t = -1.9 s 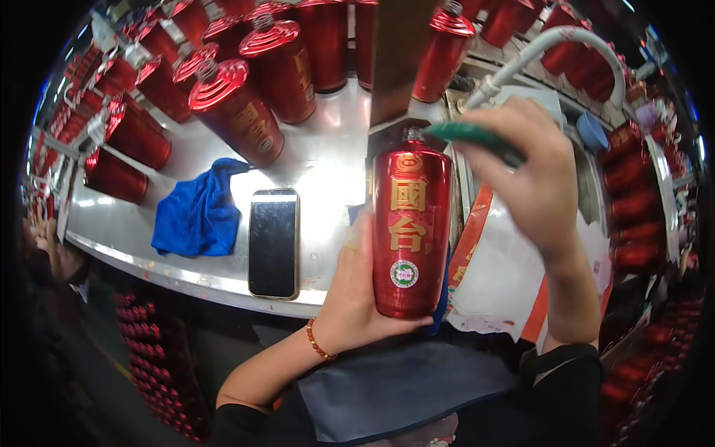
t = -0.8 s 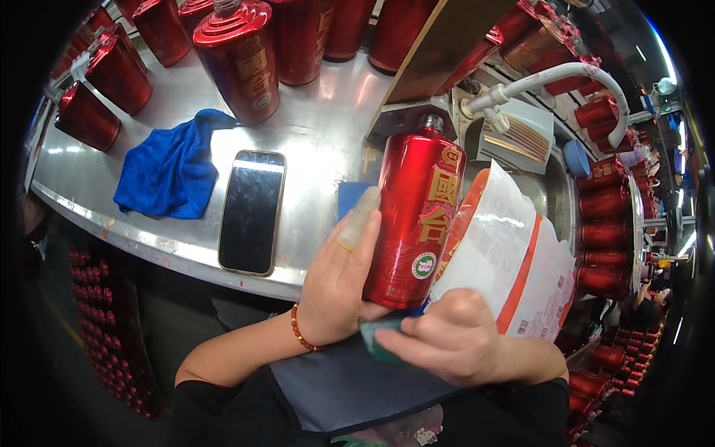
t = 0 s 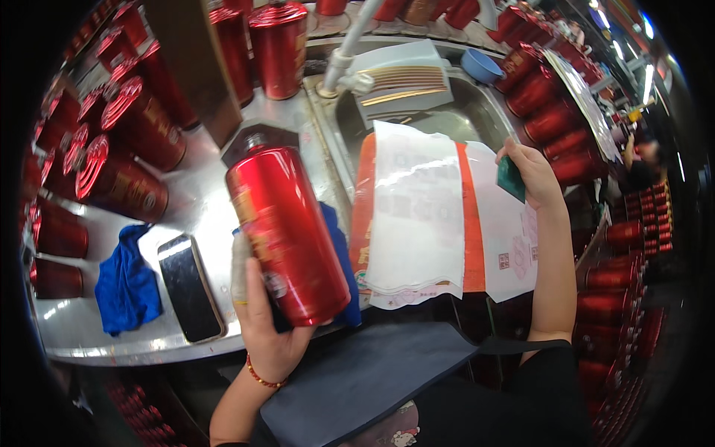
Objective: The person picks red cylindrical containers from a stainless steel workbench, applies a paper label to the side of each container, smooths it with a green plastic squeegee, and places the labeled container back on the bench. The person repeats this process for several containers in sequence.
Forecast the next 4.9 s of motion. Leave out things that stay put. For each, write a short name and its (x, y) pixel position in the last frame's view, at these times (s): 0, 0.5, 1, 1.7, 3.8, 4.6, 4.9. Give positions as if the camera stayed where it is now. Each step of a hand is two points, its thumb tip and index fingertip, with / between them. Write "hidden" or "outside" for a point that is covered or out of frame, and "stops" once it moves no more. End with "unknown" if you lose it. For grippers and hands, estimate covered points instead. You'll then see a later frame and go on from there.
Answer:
red bottle with gold lettering: (287, 232) (279, 235) (277, 234) (272, 234) (317, 216) (282, 215) (264, 197)
green plastic squeegee: (511, 179) (456, 136) (547, 194) (531, 184) hidden (452, 122) (423, 112)
left hand: (315, 306)/(257, 257) (337, 312)/(269, 248) (331, 314)/(237, 246) (324, 311)/(231, 250) (365, 288)/(286, 216) (295, 317)/(220, 245) (284, 305)/(207, 240)
right hand: (507, 138)/(495, 162) (429, 122)/(432, 123) (526, 179)/(520, 164) (510, 178)/(502, 149) unknown

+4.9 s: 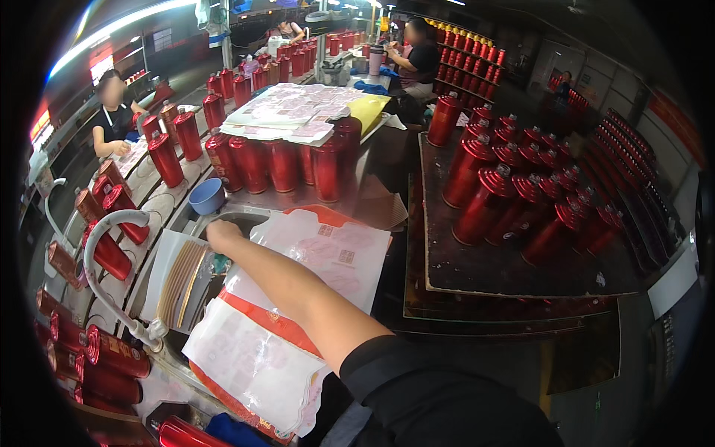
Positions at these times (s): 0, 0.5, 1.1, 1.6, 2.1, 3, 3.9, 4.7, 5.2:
red bottle with gold lettering: (192, 437) (200, 441) (202, 437) (204, 439) (217, 440) (220, 437) outside outside outside
green plastic squeegee: (221, 264) (202, 300) (223, 350) (241, 361) (256, 368) outside outside outside outside
transparent label with gold square emblem: hidden (169, 294) (190, 349) (202, 359) (223, 370) outside outside outside outside
left hand: outside outside outside outside outside outside/(194, 446) outside outside outside
right hand: (213, 243)/(214, 239) (166, 290)/(172, 278) (181, 333)/(178, 331) (193, 348)/(190, 342) (207, 345)/(200, 344) (201, 443)/(197, 441) outside (240, 445)/outside (200, 443)/(197, 440)

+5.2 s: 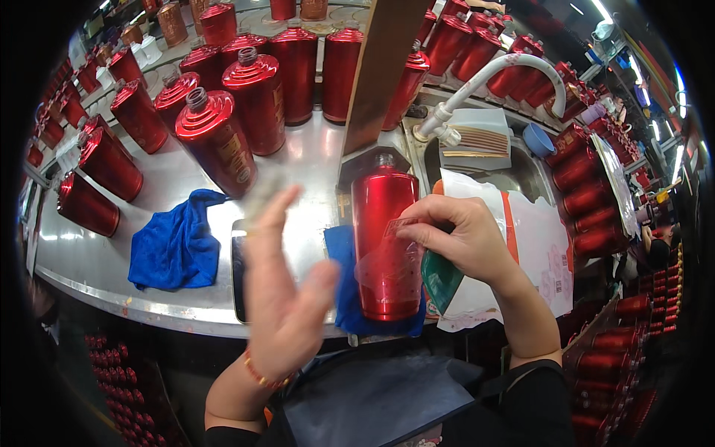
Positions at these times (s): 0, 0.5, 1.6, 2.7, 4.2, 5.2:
green plastic squeegee: (440, 279) (445, 258) (436, 298) (441, 299) (439, 310) (437, 311)
transparent label with gold square emblem: (388, 257) (393, 241) (381, 246) stops
left hand: (335, 283)/(283, 191) (406, 268)/(346, 200) (393, 219)/(378, 198) (392, 231)/(373, 201) (380, 249)/(367, 208) (384, 257)/(367, 209)
right hand: (409, 232)/(402, 225) (423, 207)/(427, 200) (412, 254)/(396, 228) (415, 259)/(399, 228) (409, 274)/(397, 227) (405, 276)/(397, 225)

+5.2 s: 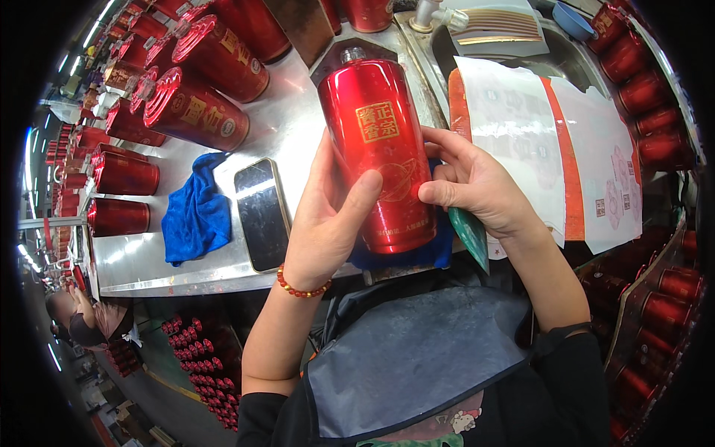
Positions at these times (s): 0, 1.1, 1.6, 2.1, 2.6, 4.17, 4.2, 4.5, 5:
red bottle with gold lettering: (379, 154) (386, 158) (380, 159) (381, 157) (392, 149) (398, 152) (397, 149) (398, 160) (384, 162)
green plastic squeegee: (470, 236) (404, 44) (456, 123) (446, 167) (426, 233) (355, 190) (372, 226) (456, 125) (478, 103)
transparent label with gold square emblem: (387, 154) (391, 157) (385, 157) (388, 154) (407, 150) (406, 137) (405, 136) (391, 161) (375, 165)
left hand: (381, 173)/(359, 120) (406, 199)/(351, 116) (402, 197)/(346, 119) (414, 274)/(327, 145) (417, 233)/(334, 138) (413, 236)/(339, 146) (414, 238)/(342, 147) (409, 247)/(347, 150) (423, 246)/(331, 147)
right hand: (414, 193)/(409, 131) (397, 87)/(386, 61) (448, 131)/(443, 115) (460, 151)/(456, 126) (458, 251)/(424, 232) (402, 183)/(362, 175) (401, 179)/(362, 171) (458, 140)/(453, 116) (459, 145)/(453, 126)

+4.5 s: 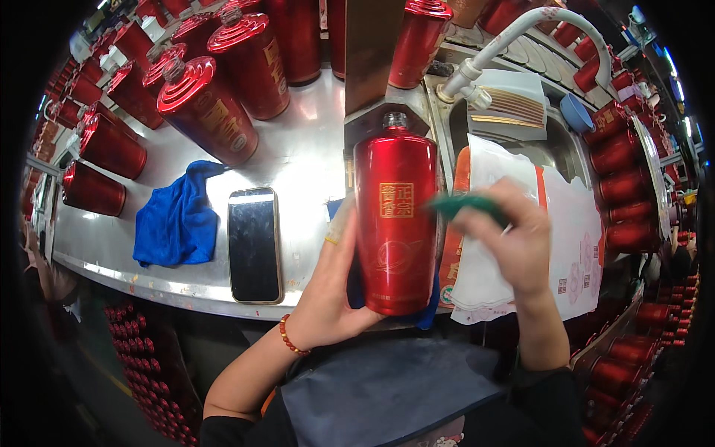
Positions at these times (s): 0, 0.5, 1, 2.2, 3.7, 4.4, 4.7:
green plastic squeegee: (464, 208) (487, 192) (418, 229) (544, 146) (550, 384) (516, 343) (462, 350)
transparent label with gold square emblem: (398, 226) (381, 228) (392, 227) hidden hidden (417, 245) (417, 245)
thin gold strip: (506, 122) (506, 122) (506, 122) (494, 128) (468, 328) (444, 287) (422, 311)
left hand: (392, 303)/(358, 204) (405, 304)/(348, 201) (405, 289)/(356, 206) unknown
right hand: (462, 220)/(464, 200) (461, 224)/(461, 208) (431, 223)/(430, 202) (533, 131)/(544, 138) (523, 339)/(519, 328) (500, 303)/(502, 265) (428, 323)/(429, 309)

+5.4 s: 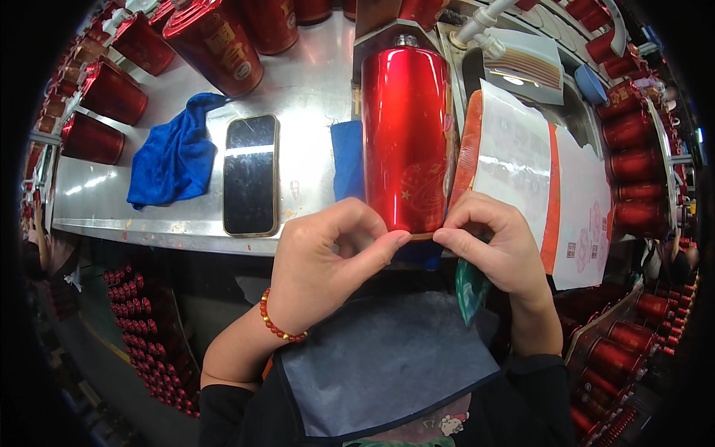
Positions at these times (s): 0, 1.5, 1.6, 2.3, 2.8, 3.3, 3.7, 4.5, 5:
thin gold strip: (421, 236) (417, 236) (423, 237) (408, 241) (414, 241) (407, 241) (419, 242) (407, 242) (418, 241)
left hand: (401, 237)/(378, 241) (388, 257)/(371, 203) (410, 246)/(386, 170) (387, 235)/(362, 152) (403, 272)/(433, 267) (399, 232)/(374, 158) (382, 273)/(398, 258) (402, 239)/(378, 156) (385, 266)/(399, 250)

